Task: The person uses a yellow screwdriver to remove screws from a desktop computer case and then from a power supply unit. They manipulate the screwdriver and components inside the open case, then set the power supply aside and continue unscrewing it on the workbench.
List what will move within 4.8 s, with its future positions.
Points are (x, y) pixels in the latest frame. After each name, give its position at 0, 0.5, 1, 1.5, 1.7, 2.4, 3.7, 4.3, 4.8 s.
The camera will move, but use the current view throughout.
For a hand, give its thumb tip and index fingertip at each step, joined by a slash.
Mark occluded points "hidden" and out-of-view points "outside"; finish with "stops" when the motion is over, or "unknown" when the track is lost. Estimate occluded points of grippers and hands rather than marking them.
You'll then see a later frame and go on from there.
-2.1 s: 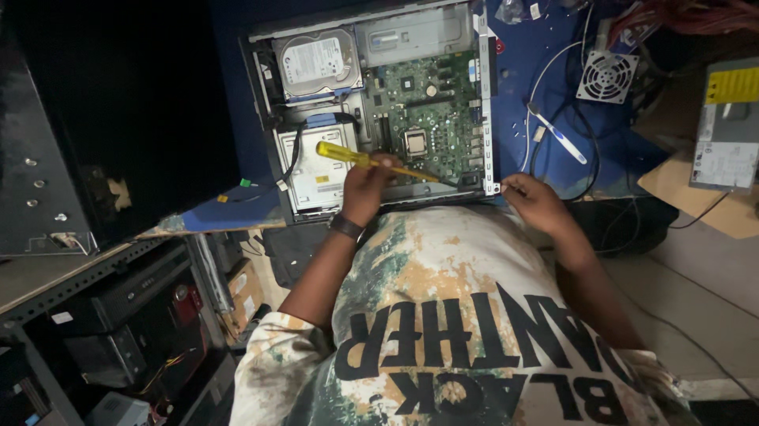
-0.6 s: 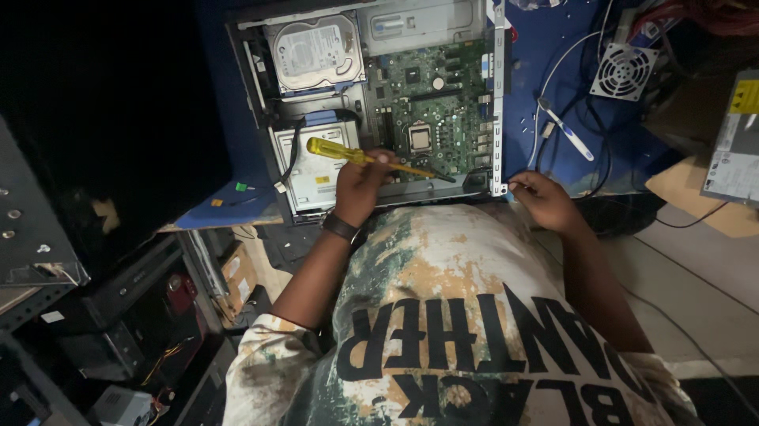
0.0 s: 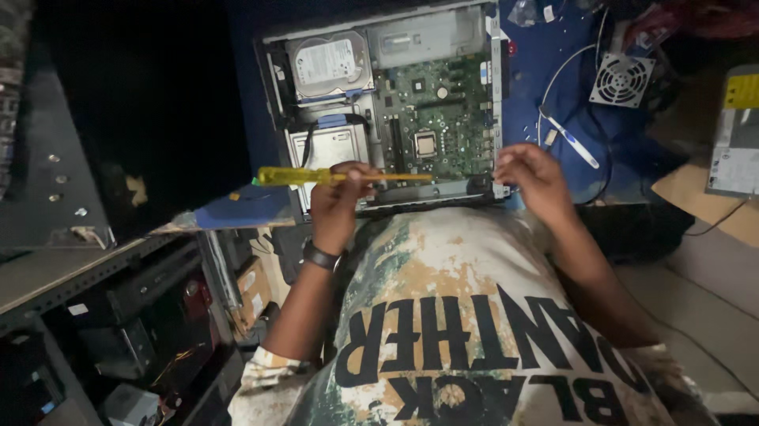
yellow screwdriver: (338, 176) (325, 218) (311, 230) (310, 237) (303, 236) (311, 217) (407, 112) stops
left hand: (356, 172)/(367, 170) (338, 212)/(351, 203) (322, 224)/(335, 217) (318, 231)/(331, 223) (311, 232)/(324, 222) (331, 210)/(342, 207) (409, 118)/(409, 104) (408, 116)/(412, 104) (414, 109)/(409, 106)
right hand: (510, 160)/(504, 152) (472, 175)/(459, 171) (361, 149)/(363, 140) (149, 176)/(138, 167) (142, 182)/(121, 182) (454, 163)/(453, 153) (404, 132)/(388, 96) (406, 130)/(390, 96) (411, 73)/(401, 96)

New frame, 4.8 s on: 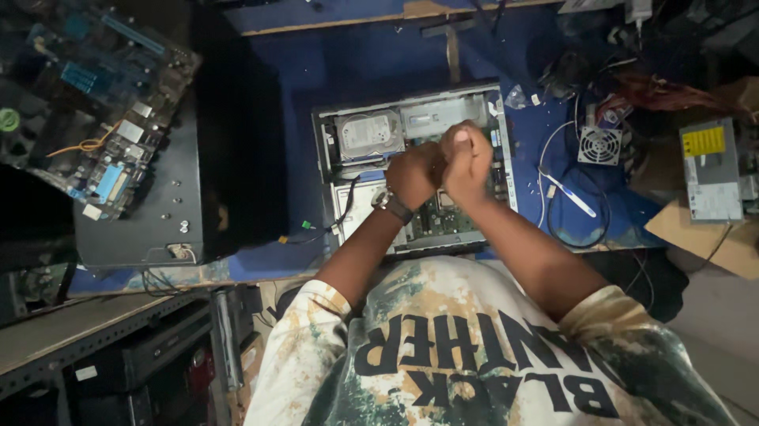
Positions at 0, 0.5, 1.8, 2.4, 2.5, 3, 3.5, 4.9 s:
yellow screwdriver: (446, 156) (443, 152) (458, 136) (467, 134) (459, 143) (460, 137) (482, 157) (407, 198)
left hand: (444, 162)/(440, 160) (446, 161)/(445, 154) (455, 150)/(458, 144) (457, 150)/(458, 140) (458, 151)/(458, 143) (458, 149)/(451, 145) (463, 162)/(476, 148) (441, 197)/(431, 187)
right hand: (458, 121)/(447, 141) (437, 138)/(454, 145) (448, 136)/(475, 130) (457, 135)/(476, 115) (452, 130)/(478, 126) (463, 135)/(484, 114) (488, 102)/(528, 73) (464, 172)/(449, 177)

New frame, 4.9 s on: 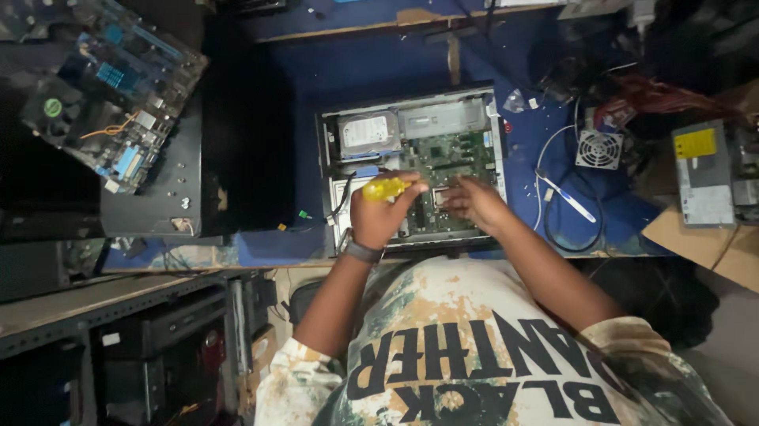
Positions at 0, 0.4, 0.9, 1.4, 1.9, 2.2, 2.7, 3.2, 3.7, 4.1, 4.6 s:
yellow screwdriver: (391, 188) (360, 231) (319, 301) (329, 305) (330, 296) (329, 282) (387, 248) (428, 171) (429, 126) stops
left hand: (423, 189)/(415, 179) (399, 225)/(392, 217) (349, 276)/(341, 272) (356, 289)/(351, 283) (358, 281)/(353, 276) (356, 268)/(356, 260) (416, 242)/(415, 235) (438, 184)/(436, 175) (431, 141)/(432, 129) stops
right hand: (455, 169)/(442, 174) (426, 192)/(418, 191) (351, 181)/(350, 175) (238, 178)/(229, 174) (281, 169)/(269, 164) (398, 153)/(397, 150) (472, 199)/(469, 194) (439, 195)/(428, 153) (430, 138)/(424, 109) (427, 134)/(420, 105) (426, 137)/(416, 105)

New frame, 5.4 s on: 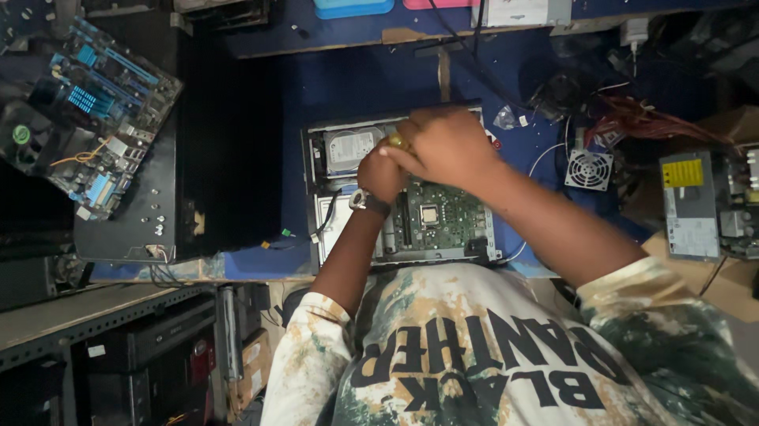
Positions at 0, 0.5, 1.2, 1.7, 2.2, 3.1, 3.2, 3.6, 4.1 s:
yellow screwdriver: (397, 142) (398, 134) (402, 130) (405, 131) (446, 121) (402, 130) (402, 131) (397, 127) (370, 174)
left hand: (410, 155)/(406, 142) (413, 141)/(409, 137) (429, 138)/(427, 115) (412, 135)/(410, 117) (451, 122)/(446, 102) (416, 127)/(414, 115) (416, 126)/(416, 113) (408, 140)/(408, 130) (400, 179)/(397, 168)
right hand: (387, 155)/(410, 140) (390, 134)/(407, 124) (371, 115)/(382, 104) (400, 135)/(400, 120) (419, 43)/(445, 24) (411, 136)/(396, 126) (414, 132)/(403, 118) (458, 177)/(454, 163) (461, 193)/(453, 188)

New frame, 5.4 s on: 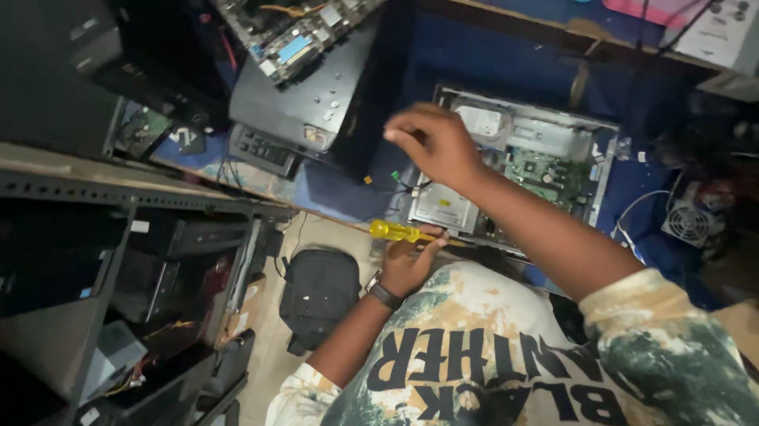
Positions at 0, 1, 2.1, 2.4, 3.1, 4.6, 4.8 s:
yellow screwdriver: (413, 234) (455, 211) (651, 246) (631, 253) (615, 252) (617, 248) (612, 253)
left hand: (440, 242)/(438, 233) (472, 221)/(476, 207) (453, 210)/(455, 205) stops
right hand: (393, 136)/(394, 132) (469, 210)/(462, 185) (654, 247)/(682, 249) (628, 257)/(655, 254) (611, 257)/(635, 251) (608, 248)/(613, 241) (604, 256)/(618, 250)

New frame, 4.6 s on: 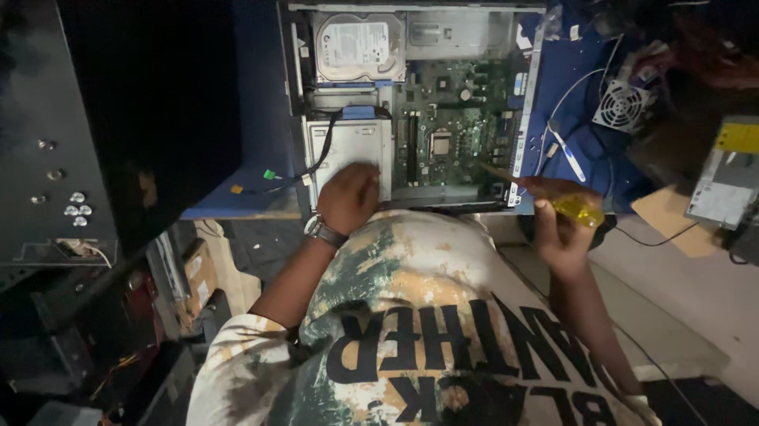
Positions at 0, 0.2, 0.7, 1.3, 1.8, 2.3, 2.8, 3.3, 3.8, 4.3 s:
yellow screwdriver: (550, 198) (545, 203) (533, 214) (523, 231) (541, 221) (564, 201) (559, 193) (561, 194) (558, 194) (593, 206)
left hand: (373, 182)/(375, 174) (371, 177)/(374, 170) (371, 175)/(375, 167) (391, 199)/(400, 179) (421, 201)/(429, 186) (497, 239)/(490, 219) (478, 228)/(469, 207) (489, 230)/(479, 214) (479, 222)/(472, 209) (419, 210)/(415, 192)
right hand: (541, 198)/(545, 191) (537, 207)/(551, 199) (523, 214)/(538, 211) (514, 234)/(520, 230) (529, 225)/(537, 221) (550, 201)/(562, 197) (547, 195)/(561, 190) (547, 195)/(561, 191) (546, 195)/(559, 191) (579, 207)/(594, 202)

